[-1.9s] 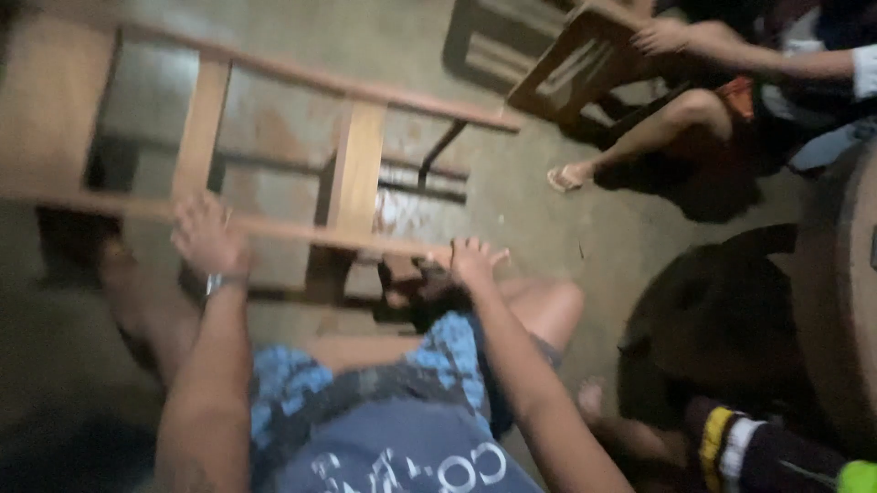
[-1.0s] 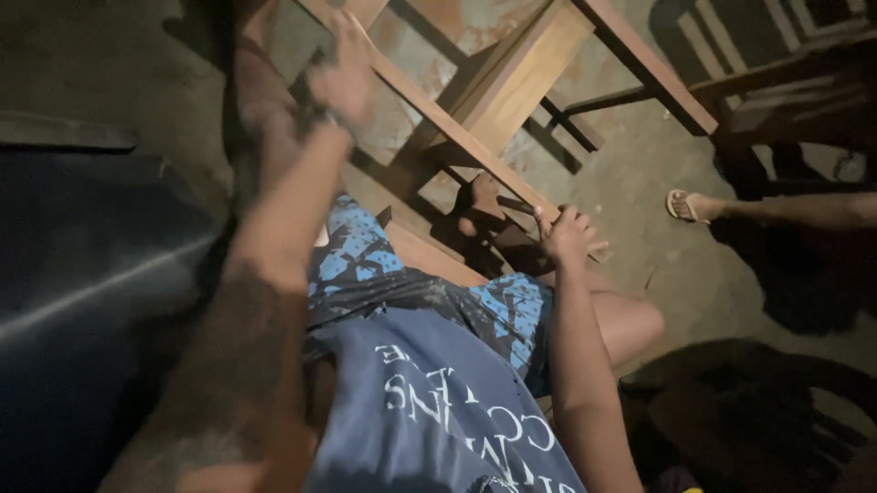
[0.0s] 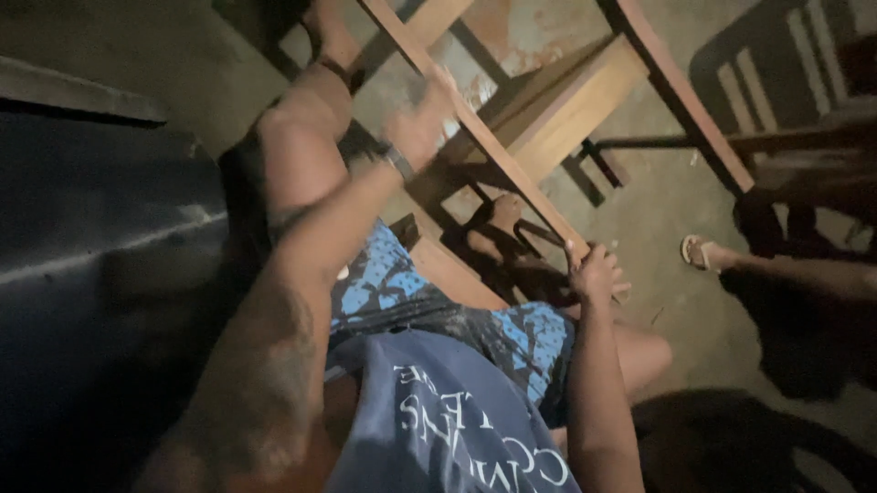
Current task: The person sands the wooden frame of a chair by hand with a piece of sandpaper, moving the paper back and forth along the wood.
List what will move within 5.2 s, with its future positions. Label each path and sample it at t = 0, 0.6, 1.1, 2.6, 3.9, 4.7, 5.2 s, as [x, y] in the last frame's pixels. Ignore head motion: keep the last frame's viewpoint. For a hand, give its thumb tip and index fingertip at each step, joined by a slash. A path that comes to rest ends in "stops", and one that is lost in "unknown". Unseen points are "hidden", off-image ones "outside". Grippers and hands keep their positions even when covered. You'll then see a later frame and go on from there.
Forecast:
small gray piece of sandpaper: hidden [400, 37] hidden [500, 238] [536, 183] [565, 210] [514, 187]
left hand: [406, 105]/[432, 65] [342, 14]/outside unknown
right hand: [571, 238]/[589, 251] [573, 240]/[594, 256] [573, 240]/[595, 244] [531, 209]/[524, 228] [569, 239]/[598, 236] [614, 260]/[630, 275] [607, 264]/[614, 269]

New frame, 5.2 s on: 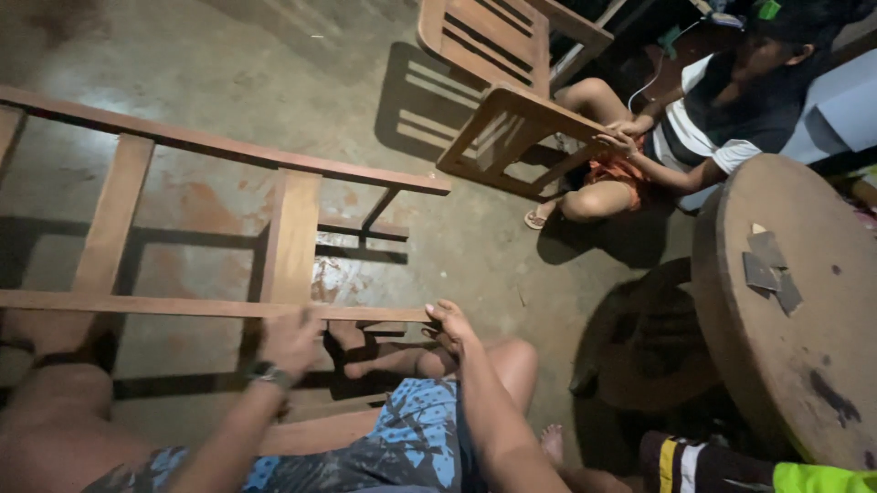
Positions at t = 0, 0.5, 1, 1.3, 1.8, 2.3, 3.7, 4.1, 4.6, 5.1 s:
left hand: [322, 318]/[316, 309] [326, 327]/[331, 309] [256, 316]/[251, 297] [257, 317]/[250, 300] [258, 315]/[251, 300] [261, 315]/[254, 299] [266, 312]/[259, 298] stops
right hand: [424, 304]/[438, 301] [456, 313]/[447, 322] [452, 319]/[443, 323] [451, 312]/[436, 317] [448, 308]/[437, 309] [448, 317]/[440, 318] [450, 308]/[457, 307] stops

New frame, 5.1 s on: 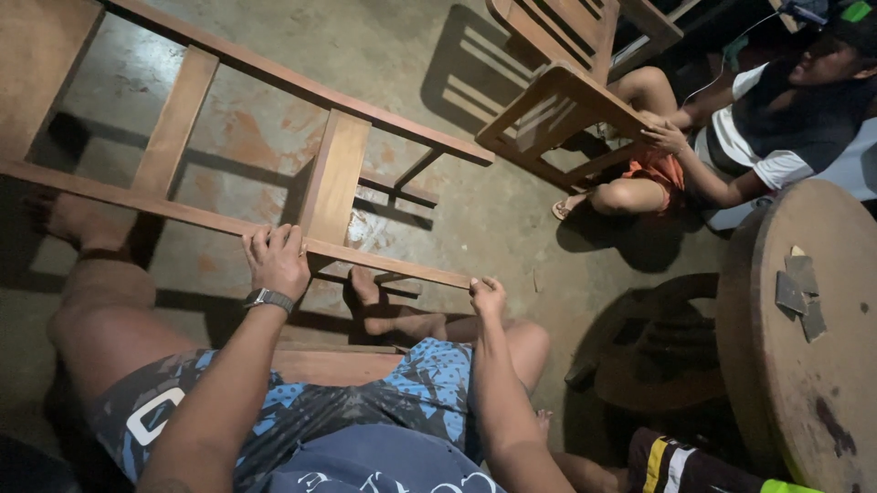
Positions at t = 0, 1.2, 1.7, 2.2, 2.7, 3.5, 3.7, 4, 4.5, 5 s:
small gray piece of sandpaper: hidden hidden [244, 216] [411, 269] [268, 235] [318, 251] [324, 261] [427, 268] [337, 263] [445, 276]
left hand: [305, 247]/[298, 231] [304, 247]/[297, 232] [260, 226]/[255, 214] [411, 281]/[422, 270] [282, 264]/[298, 243] [327, 276]/[342, 264] [333, 279]/[347, 269] [432, 298]/[441, 280] [334, 299]/[354, 280] [446, 305]/[459, 288]
right hand: [472, 279]/[483, 278] [471, 278]/[475, 277] [477, 274]/[482, 275] [468, 277]/[469, 280] [459, 277]/[461, 282] [466, 274]/[467, 284] stops

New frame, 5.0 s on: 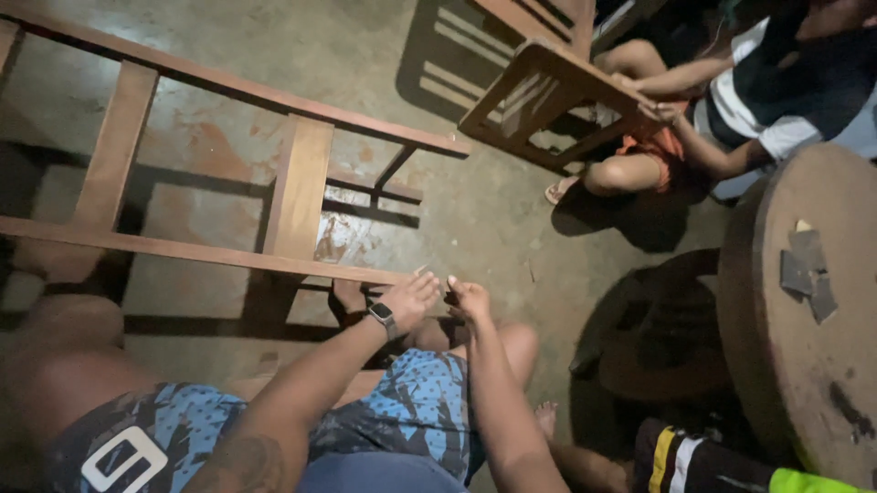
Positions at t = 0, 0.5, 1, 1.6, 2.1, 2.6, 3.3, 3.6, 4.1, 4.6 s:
small gray piece of sandpaper: [425, 278] [291, 262] [377, 269] [399, 273] [321, 263] [242, 259] [359, 273] [427, 277] [358, 274] [434, 276]
left hand: [428, 308]/[441, 290] [285, 292]/[309, 275] [382, 301]/[398, 283] [403, 306]/[419, 290] [322, 297]/[342, 278] [240, 291]/[257, 263] [368, 303]/[378, 281] [426, 308]/[441, 291] [347, 315]/[373, 288] [441, 311]/[451, 293]

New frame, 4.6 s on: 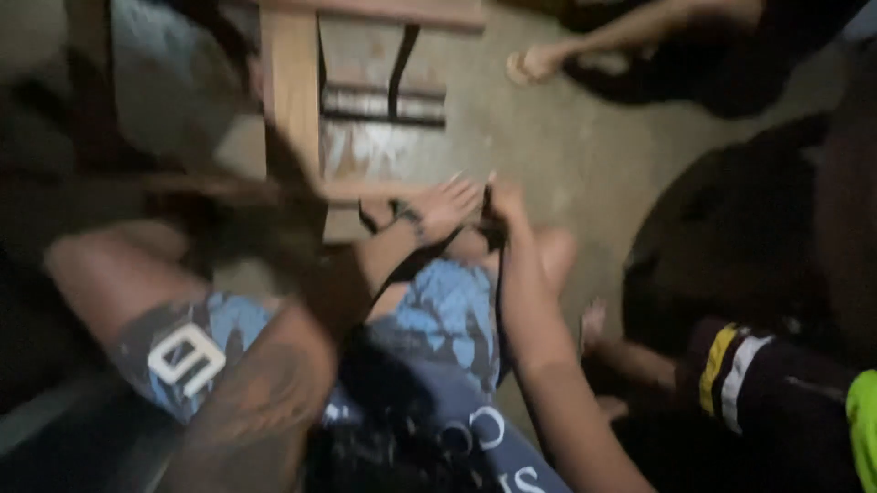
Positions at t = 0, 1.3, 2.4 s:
small gray piece of sandpaper: [463, 189] [457, 196] [434, 205]
left hand: [474, 226]/[483, 206] [461, 227]/[473, 212] [444, 225]/[457, 209]
right hand: [492, 176]/[492, 185] [496, 180]/[506, 192] [482, 191]/[483, 198]

